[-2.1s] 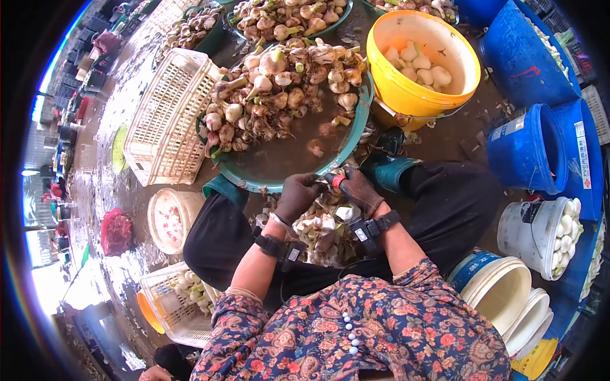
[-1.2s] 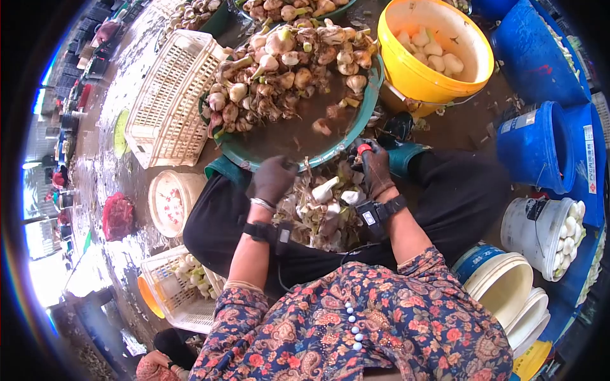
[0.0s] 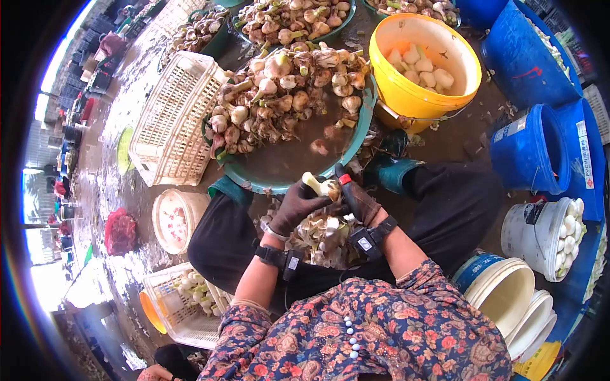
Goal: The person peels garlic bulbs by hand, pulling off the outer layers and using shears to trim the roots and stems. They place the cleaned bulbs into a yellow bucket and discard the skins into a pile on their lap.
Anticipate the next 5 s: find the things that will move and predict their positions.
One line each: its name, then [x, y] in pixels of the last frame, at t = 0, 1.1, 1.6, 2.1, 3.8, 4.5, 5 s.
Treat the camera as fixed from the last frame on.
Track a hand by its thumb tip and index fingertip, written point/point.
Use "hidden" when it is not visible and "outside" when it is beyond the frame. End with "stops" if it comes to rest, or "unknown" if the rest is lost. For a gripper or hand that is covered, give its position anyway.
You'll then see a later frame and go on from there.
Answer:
small cutting tool with red band: [344, 178] [332, 201] [343, 185] [353, 170] [351, 168] [343, 169] [337, 181]
garlic bulb with long stem: [324, 188] [316, 184] [351, 171] [342, 183] [160, 89] hidden hidden
round garlic bulb: hidden hidden hidden hidden [226, 120] [325, 170] [322, 184]
left hand: [329, 203]/[325, 182] [304, 188]/[305, 178] [300, 224]/[306, 214] [341, 193]/[332, 177] [208, 117]/[222, 106] [335, 178]/[331, 159] [333, 193]/[322, 169]
right hand: [334, 174]/[328, 183] [326, 193]/[320, 175] [364, 161]/[346, 163] [331, 191]/[329, 178] [345, 158]/[333, 168] [334, 161]/[336, 165] [330, 176]/[330, 176]

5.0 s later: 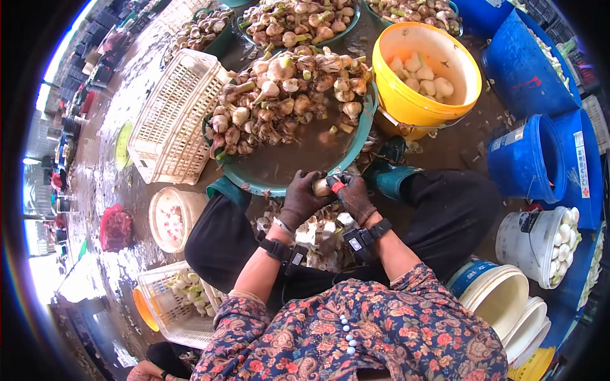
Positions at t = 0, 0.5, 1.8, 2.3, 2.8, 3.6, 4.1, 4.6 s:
small cutting tool with red band: [336, 186] [345, 181] [336, 187] [343, 182] [349, 183] [316, 215] [342, 196] [351, 179]
round garlic bulb: [321, 188] [327, 185] [312, 179] [316, 176] [320, 176] [302, 222] [312, 191] [210, 137]
left hand: [332, 197]/[322, 173] [337, 199]/[321, 171] [304, 186]/[306, 178] [319, 185]/[311, 170] [310, 188]/[308, 178] [247, 182]/[254, 186] [289, 193]/[293, 185] [240, 151]/[226, 146]
right hand: [329, 180]/[329, 180] [328, 189]/[324, 182] [330, 180]/[325, 183] [334, 174]/[322, 176] [336, 189]/[326, 186] [280, 209]/[276, 202] [325, 195]/[330, 188] [342, 172]/[338, 179]

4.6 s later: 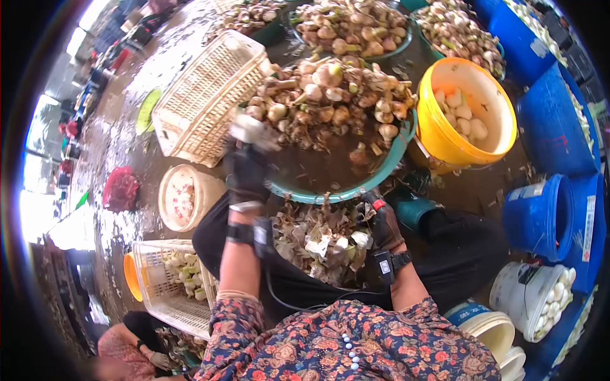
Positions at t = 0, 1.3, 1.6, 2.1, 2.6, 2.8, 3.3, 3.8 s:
small cutting tool with red band: [377, 203] [367, 210] [362, 215] [352, 225] stops
pinkish garlic bulb: hidden [347, 205] [334, 207] [341, 225] [342, 232] [346, 234] [340, 227] [342, 228]
left hand: [277, 151]/[262, 141] [351, 228]/[342, 202] [341, 221]/[339, 207] [342, 222]/[339, 210] [337, 207]/[332, 201] [342, 224]/[338, 223] [337, 215]/[335, 210] [339, 216]/[336, 213]
right hand: [371, 194]/[365, 200] [361, 205]/[355, 204] [337, 219]/[334, 214] [321, 232]/[319, 224] [320, 235]/[319, 224] [319, 236]/[318, 226] [313, 238]/[313, 225] [310, 240]/[311, 225]

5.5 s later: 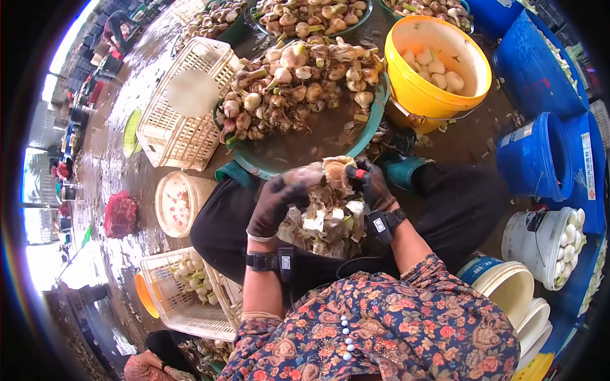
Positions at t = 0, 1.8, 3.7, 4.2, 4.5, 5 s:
small cutting tool with red band: [358, 173] [373, 165] [367, 167] [375, 150] [352, 162] [352, 173]
pinkish garlic bulb: [336, 172] [359, 176] [345, 177] hidden hidden hidden
brownish garlic bulb: hidden hidden hidden hidden [331, 144] [331, 170]
left hand: [306, 185]/[307, 176] [332, 216]/[330, 211] [311, 160]/[301, 155] [284, 118]/[264, 115] [324, 149]/[327, 144] [334, 182]/[331, 168]
right hand: [350, 166]/[347, 166] [364, 163]/[353, 163] [364, 153]/[343, 159] [372, 145]/[353, 147] [346, 156]/[342, 159] [346, 164]/[342, 174]

